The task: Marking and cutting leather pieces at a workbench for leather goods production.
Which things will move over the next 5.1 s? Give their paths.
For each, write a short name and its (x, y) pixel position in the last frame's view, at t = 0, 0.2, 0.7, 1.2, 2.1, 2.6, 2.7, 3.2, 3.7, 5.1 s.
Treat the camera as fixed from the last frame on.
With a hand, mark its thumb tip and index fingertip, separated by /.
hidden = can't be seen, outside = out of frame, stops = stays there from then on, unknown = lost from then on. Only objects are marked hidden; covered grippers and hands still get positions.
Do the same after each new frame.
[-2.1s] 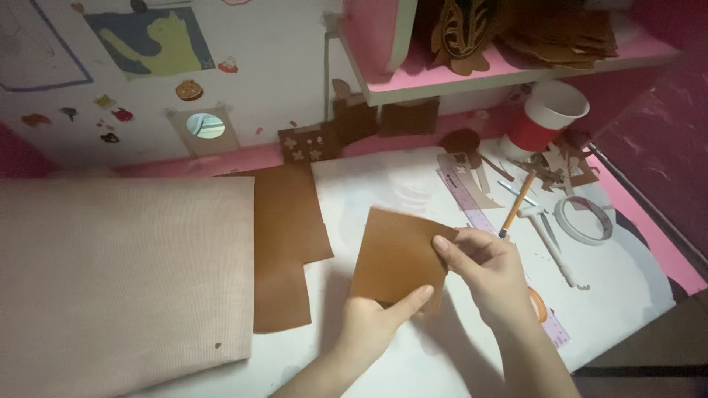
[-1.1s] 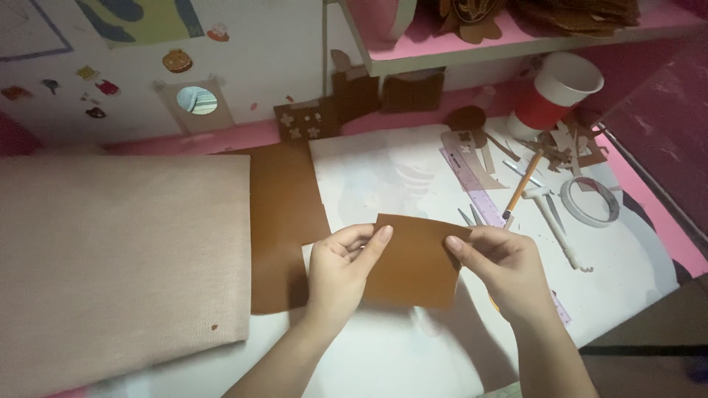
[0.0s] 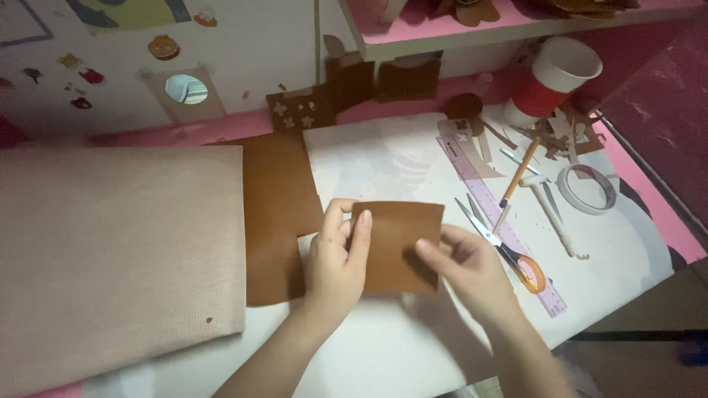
brown leather square: (397, 247) (389, 240) (381, 236) (386, 231) (385, 227) (392, 208) (386, 211) (379, 246) (379, 250) (387, 260)
left hand: (365, 216)/(370, 215) (354, 210)/(359, 208) (351, 208)/(351, 206) (350, 205)/(352, 202) (358, 198)/(362, 233) (364, 259)/(396, 238) (373, 244)/(408, 250) (369, 224)/(377, 202) (364, 222)/(373, 224) (369, 226)/(385, 228)
right hand: (411, 244)/(406, 239) (418, 249)/(412, 253) (411, 257)/(405, 254) (419, 254)/(412, 250) (421, 251)/(416, 247) (426, 245)/(417, 238) (419, 246)/(411, 243) (417, 270)/(411, 264) (415, 267)/(408, 264) (432, 257)/(424, 240)

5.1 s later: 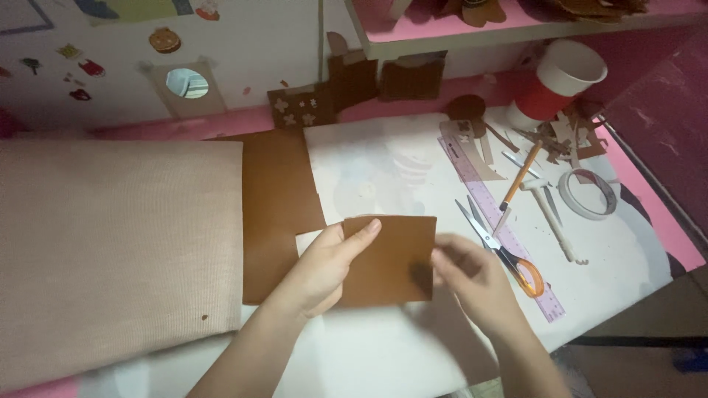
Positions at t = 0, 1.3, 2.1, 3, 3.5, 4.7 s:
brown leather square: (388, 261) (390, 264) (396, 263) (398, 259) (397, 263) (391, 240)
left hand: (371, 227)/(387, 229) (369, 221)/(387, 239) (379, 229)/(389, 246) (378, 225)/(386, 249) (376, 225)/(391, 236) (390, 228)/(366, 258)
right hand: (433, 259)/(425, 242) (436, 239)/(426, 235) (440, 236)/(433, 231) (443, 240)/(437, 233) (440, 238)/(433, 238) (430, 261)/(425, 256)

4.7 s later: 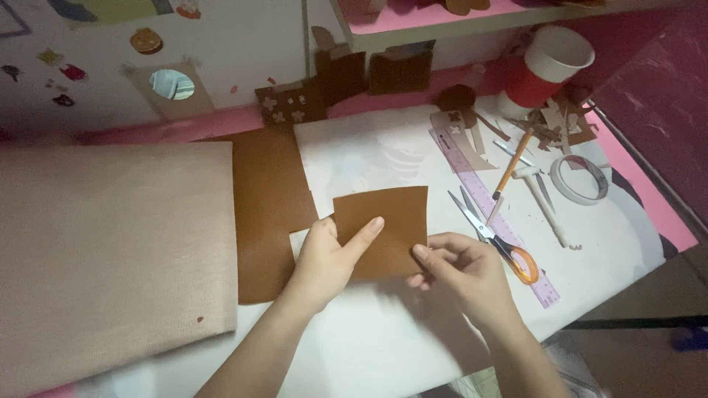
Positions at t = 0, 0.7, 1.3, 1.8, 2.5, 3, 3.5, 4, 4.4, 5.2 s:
brown leather square: (382, 233) (373, 227) (374, 225) (376, 225) (378, 223) (379, 225) (377, 224) (375, 221) (373, 220) (379, 227)
orange-handled scissors: (493, 240) (488, 240) (490, 305) (449, 318) (451, 311) (451, 308) (448, 307) (445, 306) (444, 304) (443, 300)
left hand: (379, 221)/(356, 253) (366, 218)/(337, 249) (367, 216)/(330, 247) (369, 217)/(330, 253) (371, 219)/(341, 261) (373, 220)/(335, 263) (371, 218)/(344, 260) (371, 216)/(338, 255) (369, 214)/(339, 250) (373, 220)/(347, 257)
right hand: (421, 253)/(417, 248) (487, 286)/(517, 268) (473, 337)/(476, 313) (438, 344)/(434, 356) (441, 330)/(440, 353) (442, 325)/(441, 350) (437, 324)/(439, 349) (437, 321)/(437, 347) (437, 322)/(438, 348) (438, 322)/(435, 342)

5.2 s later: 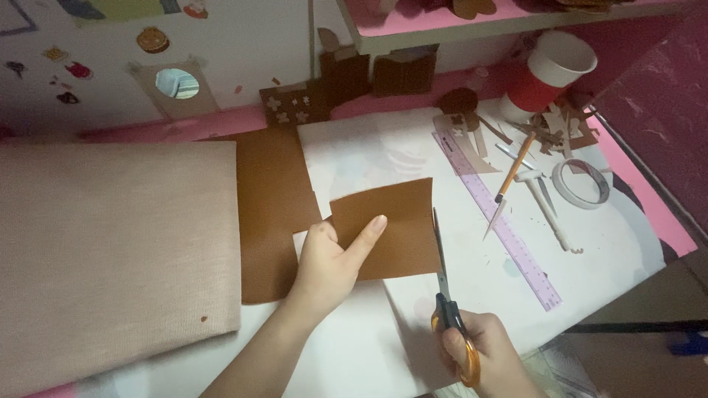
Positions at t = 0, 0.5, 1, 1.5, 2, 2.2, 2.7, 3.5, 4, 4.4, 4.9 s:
brown leather square: (385, 230) (385, 230) (388, 234) (394, 240) (393, 238) (397, 242) (402, 247) (407, 255) (402, 264) (335, 266) (344, 257)
orange-handled scissors: (447, 305) (447, 305) (446, 304) (449, 298) (448, 296) (450, 299) (455, 293) (461, 281) (499, 252) (480, 252) (468, 228)
left hand: (379, 223)/(353, 260) (380, 223)/(342, 264) (380, 227)/(369, 258) (387, 233)/(387, 245) (386, 229)/(368, 257) (389, 234)/(391, 241) (393, 237)/(392, 244) (400, 246)/(403, 245) (389, 249)/(386, 233) (331, 247)/(372, 240) (353, 217)/(377, 237)
right hand: (441, 327)/(438, 347) (439, 324)/(437, 352) (438, 320)/(436, 350) (440, 312)/(432, 339) (436, 314)/(434, 339) (445, 308)/(437, 342) (442, 309)/(439, 334) (449, 297)/(448, 333) (482, 277)/(504, 291) (481, 288)/(514, 284) (444, 256)/(444, 251)

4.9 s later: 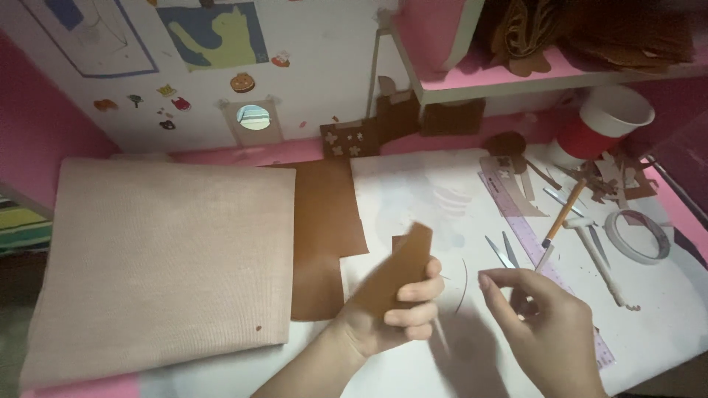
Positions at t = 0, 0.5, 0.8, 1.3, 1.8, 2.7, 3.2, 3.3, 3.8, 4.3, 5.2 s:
brown leather square: (396, 280) (437, 266) (436, 269) (439, 272) (451, 286) (465, 294) (392, 237) (390, 240) (395, 237) (410, 244) (407, 242)
left hand: (405, 244)/(429, 264) (429, 258)/(415, 272) (429, 260)/(430, 271) (433, 265)/(429, 275) (414, 278)/(434, 270) (434, 293)/(452, 284) (386, 237)/(370, 218) (382, 238)/(369, 217) (387, 237)/(372, 221) (401, 244)/(392, 224) (399, 239)/(383, 224)
right hand: (487, 289)/(488, 285) (483, 282)/(476, 275) (481, 284)/(477, 275) (483, 285)/(476, 278) (494, 294)/(490, 280) (508, 293)/(496, 282) (453, 290)/(469, 275) (458, 285)/(463, 278) (438, 282)/(442, 279) (556, 266)/(541, 248) (666, 187)/(660, 177)

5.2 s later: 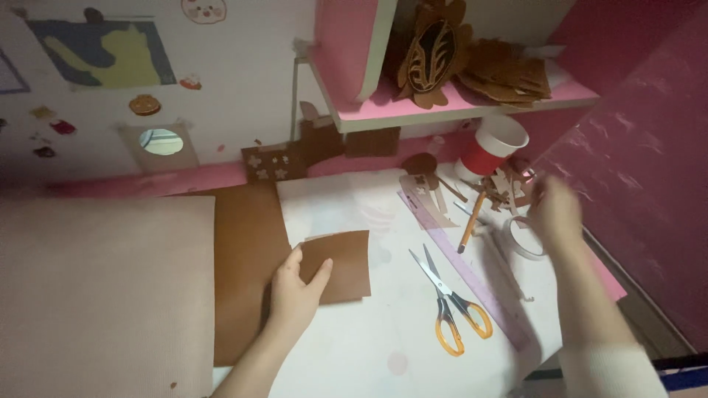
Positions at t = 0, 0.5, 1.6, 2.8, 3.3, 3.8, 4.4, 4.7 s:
brown leather square: (335, 266) (336, 271) (345, 277) (362, 280) (374, 312) (373, 308) (368, 317) (367, 318)
orange pencil: (472, 221) (472, 221) (472, 221) (472, 221) (465, 218) (436, 272) (398, 267) (393, 266)
left hand: (327, 265)/(311, 250) (328, 270)/(320, 258) (324, 260)/(326, 281) (378, 319)/(381, 285) (384, 363)/(401, 321) (395, 350)/(377, 308) (380, 364)/(375, 321) (381, 364)/(375, 320)
right hand: (539, 199)/(534, 190) (458, 228)/(444, 200) (367, 265)/(365, 271) (491, 268)/(493, 262) (465, 242)/(461, 235) (443, 263)/(442, 248) (383, 259)/(398, 270) (380, 263)/(395, 274)

